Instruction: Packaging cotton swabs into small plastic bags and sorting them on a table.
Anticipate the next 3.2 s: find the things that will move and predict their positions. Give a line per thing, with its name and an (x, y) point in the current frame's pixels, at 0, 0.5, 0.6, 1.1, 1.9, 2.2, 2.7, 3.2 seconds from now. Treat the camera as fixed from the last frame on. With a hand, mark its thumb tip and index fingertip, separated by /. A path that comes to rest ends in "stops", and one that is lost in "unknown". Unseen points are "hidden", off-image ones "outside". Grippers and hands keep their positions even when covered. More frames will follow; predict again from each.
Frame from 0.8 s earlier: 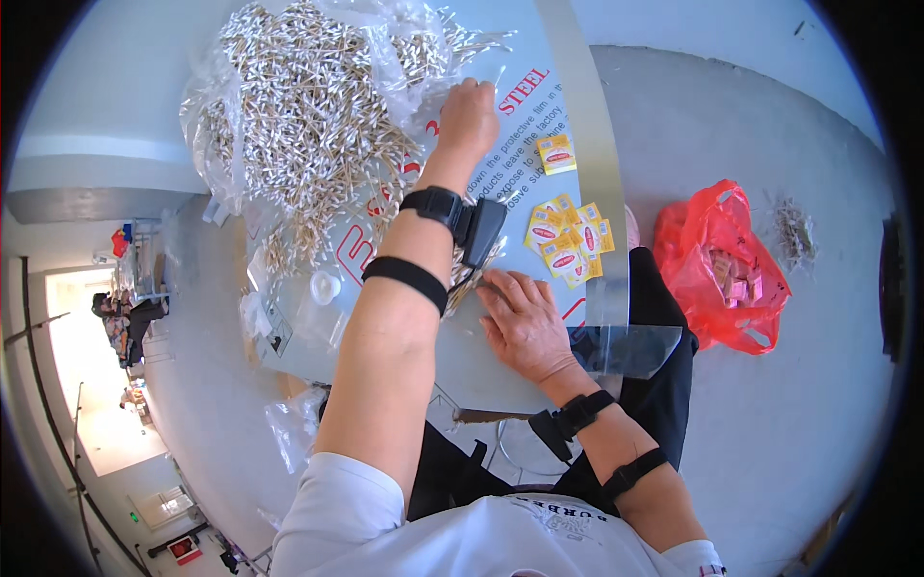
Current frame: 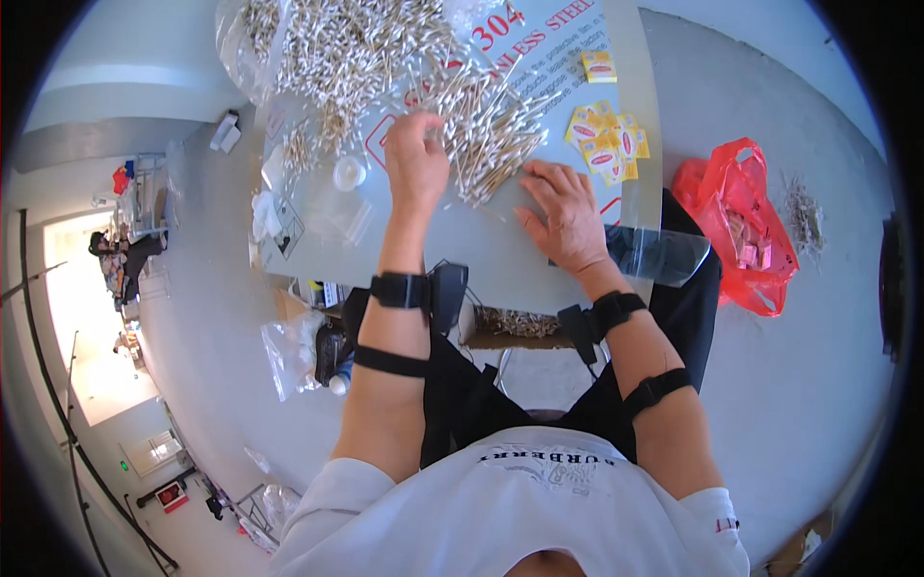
white-tipped wooden cotton swab: hidden (493, 210) (498, 210) (492, 211) (533, 261) stops
white-tipped wooden cotton swab: hidden hidden hidden hidden (497, 230) (497, 230) (493, 232) (528, 249)
left hand: (432, 144)/(438, 122) (467, 224)/(461, 208) (477, 250)/(475, 233) (469, 225)/(464, 219) (474, 233)/(467, 226) (463, 208)/(456, 203) (483, 262)/(478, 252) (501, 255)/(501, 251)
right hand: (528, 213)/(528, 184) (522, 213)/(520, 198) (536, 212)/(532, 198) (522, 225)/(520, 210) (554, 259)/(557, 255) stops

